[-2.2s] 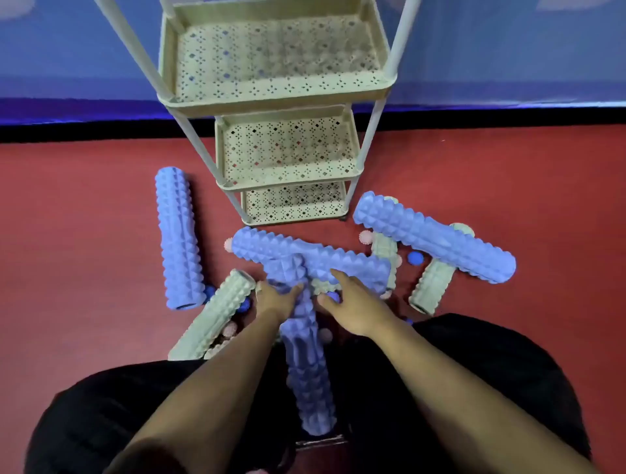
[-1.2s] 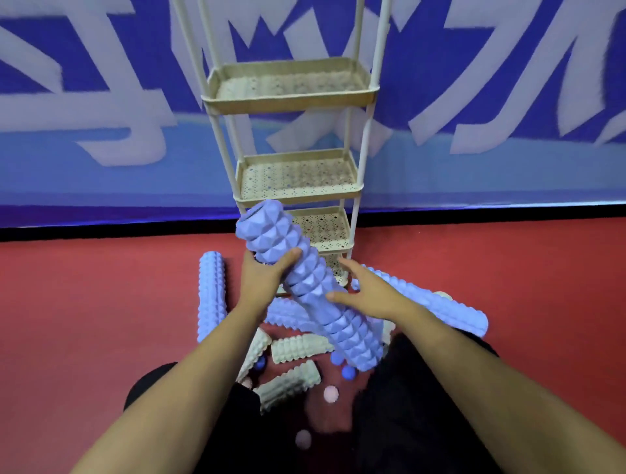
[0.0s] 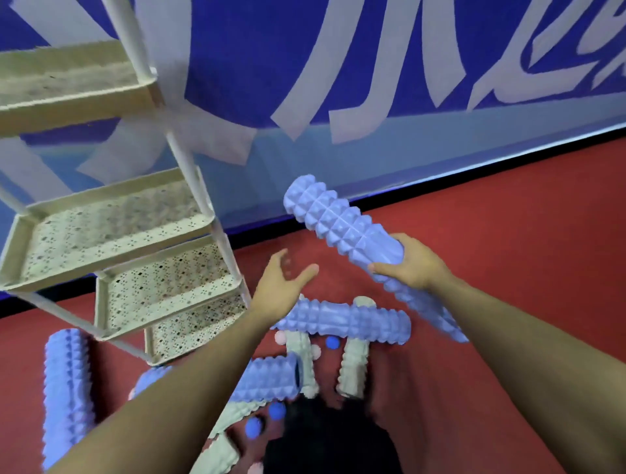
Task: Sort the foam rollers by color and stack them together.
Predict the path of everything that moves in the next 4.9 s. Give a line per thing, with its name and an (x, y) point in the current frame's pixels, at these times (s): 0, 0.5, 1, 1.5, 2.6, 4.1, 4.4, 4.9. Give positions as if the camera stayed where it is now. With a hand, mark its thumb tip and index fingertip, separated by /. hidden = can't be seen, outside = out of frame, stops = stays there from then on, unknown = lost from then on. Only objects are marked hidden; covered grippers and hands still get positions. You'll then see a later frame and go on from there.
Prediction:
long blue foam roller: (374, 249) (374, 261) (364, 282) (347, 294) (340, 294) stops
long blue foam roller: (340, 321) (329, 318) (318, 314) (322, 316) (380, 282) (367, 279) stops
long blue foam roller: (249, 379) (249, 379) (249, 379) (249, 379) (249, 379) (249, 379) (249, 379) (216, 383)
left hand: (316, 267)/(289, 251) (322, 330)/(318, 299) (308, 326)/(314, 294) (306, 326)/(320, 293) (324, 305)/(313, 286) (262, 346)/(244, 326) (208, 373)/(191, 355) (200, 387)/(188, 380)
right hand: (367, 269)/(382, 253) (369, 273)/(389, 263) (355, 285)/(376, 283) (346, 283)/(353, 284) (371, 293)/(393, 286) (293, 346)/(299, 320) (248, 376)/(255, 347) (228, 399)/(230, 369)

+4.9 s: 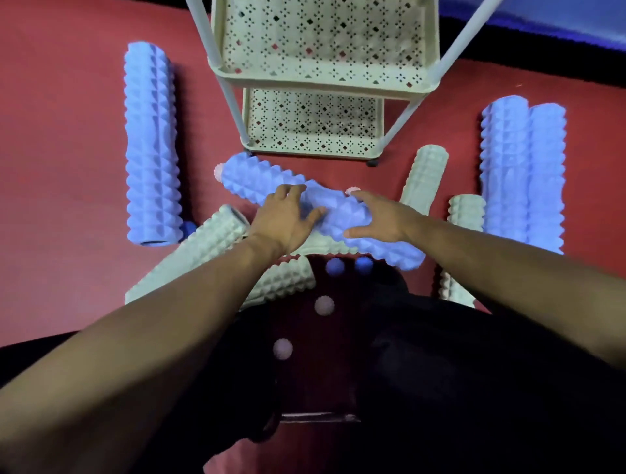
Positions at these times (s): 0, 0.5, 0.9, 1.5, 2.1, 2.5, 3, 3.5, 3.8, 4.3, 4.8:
long blue foam roller: (323, 208) (363, 197) (487, 221) (608, 228) (572, 180) (563, 183) stops
long blue foam roller: (153, 144) (153, 144) (153, 144) (153, 144) (153, 144) (153, 144) (153, 144) (153, 144) (153, 144) (153, 143) (103, 127)
left hand: (323, 207)/(301, 189) (355, 202)/(336, 178) (496, 202)/(438, 182) outside (540, 201)/(509, 180) (512, 204)/(486, 186) (486, 177)/(453, 149) (205, 181)/(179, 179) (171, 201)/(136, 200) (183, 211)/(143, 211) (156, 160)/(152, 191)
right hand: (346, 237)/(351, 204) (385, 230)/(397, 185) (517, 268)/(544, 211) (599, 287)/outside (547, 214)/(602, 192) (547, 209)/(592, 193) (561, 176)/(578, 130) (287, 191)/(299, 125) (243, 197)/(250, 149) (244, 200)/(255, 166) (209, 182)/(224, 132)

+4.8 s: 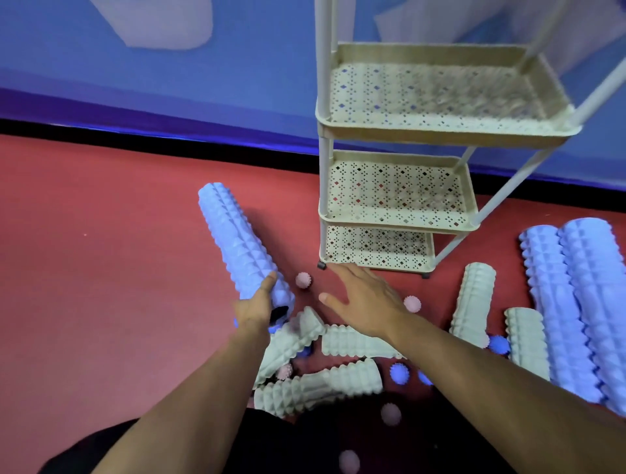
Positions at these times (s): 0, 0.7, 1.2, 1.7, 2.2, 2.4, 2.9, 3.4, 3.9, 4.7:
long blue foam roller: (245, 252) outside hidden outside outside outside outside outside outside outside
left hand: (277, 275)/(264, 295) (261, 408)/(203, 287) unknown

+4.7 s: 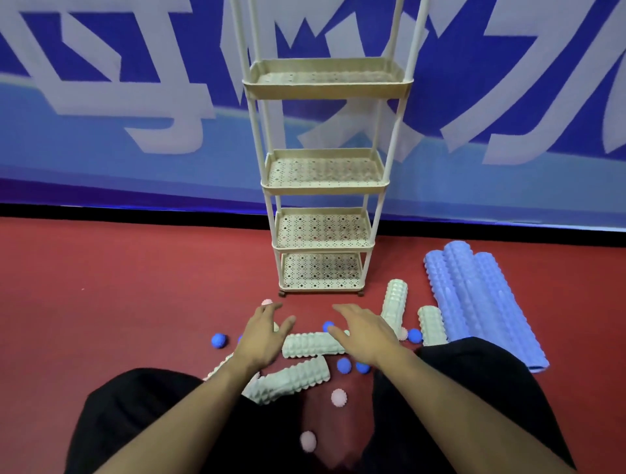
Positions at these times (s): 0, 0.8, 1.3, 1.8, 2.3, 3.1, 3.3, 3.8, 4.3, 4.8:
short pale green foam roller: (225, 367) (234, 378) (243, 349) (332, 255) (488, 277) (523, 401) (514, 386) (513, 379) stops
short pale green foam roller: (432, 325) (432, 325) (432, 325) (432, 325) (432, 325) (432, 325) (432, 325) (432, 325) (443, 339) (442, 335)
left hand: (292, 318)/(281, 305) (273, 350)/(255, 337) (270, 319)/(258, 310) (356, 228)/(347, 219) (544, 252)/(532, 237) (497, 319)/(488, 305) (472, 334)/(457, 326) (437, 342)/(427, 335) (423, 333)/(411, 329) (413, 326)/(401, 319)
right hand: (329, 324)/(334, 303) (316, 324)/(324, 313) (303, 313)/(311, 302) (332, 258)/(344, 239) (487, 275)/(495, 272) (520, 379)/(520, 404) (506, 389)/(507, 398) (465, 369)/(466, 385) (424, 348)/(446, 353) (425, 344)/(443, 348)

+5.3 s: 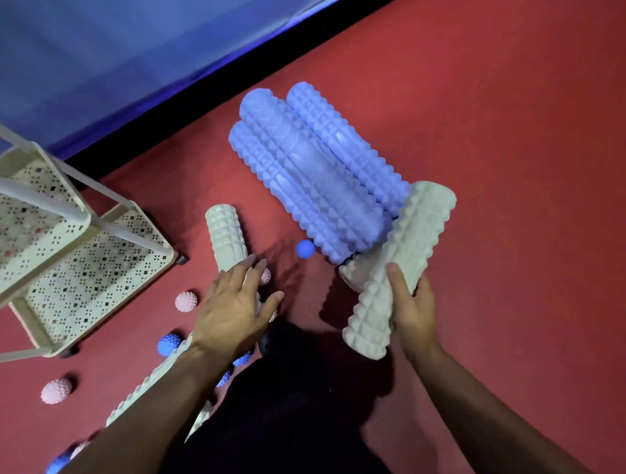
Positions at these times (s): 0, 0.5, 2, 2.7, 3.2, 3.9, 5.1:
short pale green foam roller: (401, 267) (417, 276) (412, 269) stops
short pale green foam roller: (231, 249) (231, 249) (235, 231) (453, 263) (446, 298) (436, 295) (439, 296)
short pale green foam roller: (152, 381) (152, 381) (152, 381) (152, 381) (160, 379) (172, 376) (155, 359)
left hand: (279, 291)/(263, 263) (279, 303)/(264, 273) (257, 270)/(247, 268) (340, 275)/(317, 240) (279, 308)/(258, 281) (249, 328)/(228, 309) (187, 351)/(163, 328)
right hand: (389, 266)/(389, 271) (405, 261)/(404, 282) (267, 256)/(282, 240) (438, 265)/(441, 271) (428, 292)/(431, 302) (405, 289)/(424, 280) (220, 321)/(228, 298)

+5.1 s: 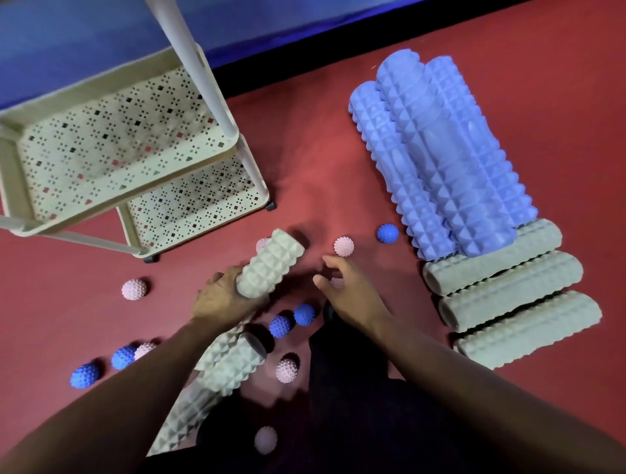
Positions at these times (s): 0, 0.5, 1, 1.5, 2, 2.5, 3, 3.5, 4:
short pale green foam roller: (246, 293) (399, 217) (579, 289) (535, 284) (534, 280) (517, 283) stops
short pale green foam roller: (207, 393) (207, 393) (207, 393) (207, 393) (207, 393) (220, 382) (196, 392) (192, 345) hidden
left hand: (271, 295)/(249, 266) (405, 192)/(398, 198) (446, 235)/(452, 222) (362, 273)/(364, 266) (305, 296)/(298, 286) (260, 368)/(232, 341) (238, 389)/(218, 349) (224, 339)/(206, 289) unknown
right hand: (314, 279)/(321, 259) (386, 220)/(377, 213) (546, 279)/(537, 287) (519, 260)/(512, 287) (494, 273)/(519, 284) (329, 296)/(333, 274) (285, 297)/(280, 264) (299, 274)/(299, 225) outside

